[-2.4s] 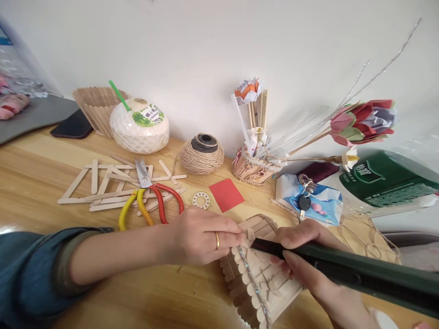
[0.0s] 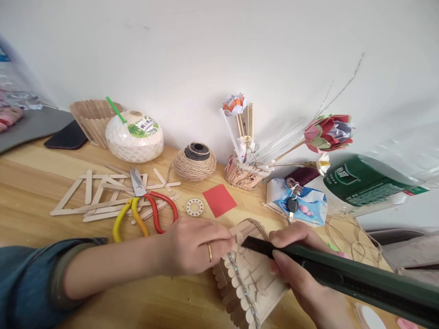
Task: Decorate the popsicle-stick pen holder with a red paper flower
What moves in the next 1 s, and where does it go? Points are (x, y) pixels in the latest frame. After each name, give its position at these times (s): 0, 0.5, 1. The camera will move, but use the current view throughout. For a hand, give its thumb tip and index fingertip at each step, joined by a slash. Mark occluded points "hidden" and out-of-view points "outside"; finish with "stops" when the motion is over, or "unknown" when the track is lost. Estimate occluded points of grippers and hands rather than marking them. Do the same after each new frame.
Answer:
popsicle-stick pen holder: (248, 274) (252, 260) (252, 279)
dark green utility knife: (340, 272) (363, 284) (385, 288)
left hand: (232, 243)/(234, 245) (249, 311)/(247, 278) (221, 300)/(248, 244)
right hand: (274, 242)/(279, 247) (289, 233)/(290, 238) (304, 229)/(304, 233)

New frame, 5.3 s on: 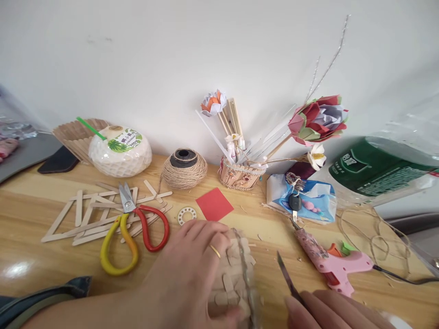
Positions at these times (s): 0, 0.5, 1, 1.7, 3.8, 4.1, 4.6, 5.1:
popsicle-stick pen holder: (232, 279) (231, 273) (238, 283) (223, 310) (229, 281) (223, 277) (222, 279) (220, 280)
dark green utility knife: hidden hidden (313, 306) (302, 326) outside (314, 315) (293, 311) (291, 309)
left hand: (234, 300)/(233, 247) (234, 297)/(233, 242) (235, 282)/(249, 287) (251, 285)/(240, 293) (231, 250)/(217, 250) (226, 241)/(214, 244) (225, 244)/(216, 247) (224, 244)/(215, 247)

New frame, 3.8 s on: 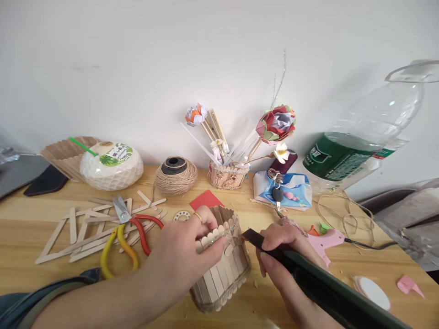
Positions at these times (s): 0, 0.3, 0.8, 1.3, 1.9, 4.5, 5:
dark green utility knife: (309, 279) (281, 269) (268, 271) (267, 271) (266, 274) (262, 281) (260, 281)
right hand: (261, 244)/(264, 254) (247, 243)/(246, 252) (244, 247)/(240, 255) (242, 249)/(241, 255) (242, 252)/(240, 257) (244, 259)/(239, 269) (243, 257)/(236, 270)

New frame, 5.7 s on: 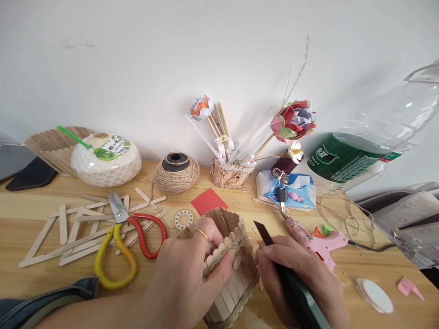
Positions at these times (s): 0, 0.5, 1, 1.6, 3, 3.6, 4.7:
popsicle-stick pen holder: (228, 272) (222, 263) (219, 264) (219, 265) (259, 323) (265, 328) (251, 328)
dark green utility knife: (294, 287) (295, 273) (289, 277) (286, 281) (301, 303) (308, 308) (306, 306)
left hand: (227, 247)/(217, 257) (217, 229)/(229, 233) (216, 228)/(218, 240) (215, 231)/(221, 242) (240, 285)/(244, 292) (241, 273)/(249, 297) (250, 287)/(256, 313)
right hand: (264, 255)/(264, 262) (260, 235)/(257, 227) (254, 243)/(250, 238) (252, 248)/(249, 242) (252, 260)/(252, 248) (257, 259)/(256, 254) (257, 258)/(258, 254)

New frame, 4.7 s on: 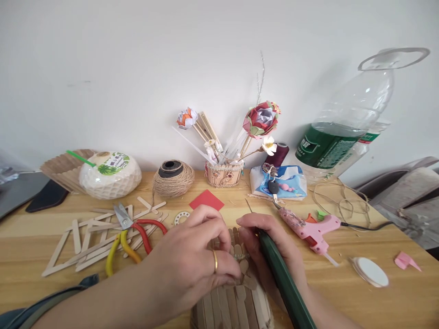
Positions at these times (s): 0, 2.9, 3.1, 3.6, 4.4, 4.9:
popsicle-stick pen holder: (232, 292) (216, 202) (216, 202) (222, 212) (218, 203) (229, 209)
dark green utility knife: (278, 271) hidden hidden (264, 234) (247, 244) (263, 217)
left hand: (231, 261)/(237, 281) (206, 189)/(204, 199) (206, 190)/(201, 200) (214, 202)/(210, 204) (213, 204)/(215, 204) (219, 218)/(218, 218)

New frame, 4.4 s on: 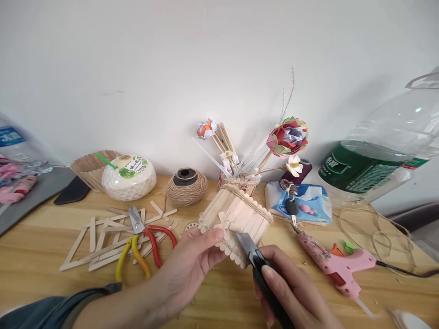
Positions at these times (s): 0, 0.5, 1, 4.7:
popsicle-stick pen holder: (235, 225) (245, 231) (243, 242) (239, 253)
dark green utility knife: (266, 279) (283, 245) (285, 265) (280, 284)
left hand: (230, 226)/(231, 224) (235, 243)/(234, 241) (234, 268)/(226, 204) (225, 276)/(241, 284)
right hand: (265, 269)/(244, 262) (266, 253)/(277, 209) (278, 256)/(273, 261) (268, 274)/(273, 282)

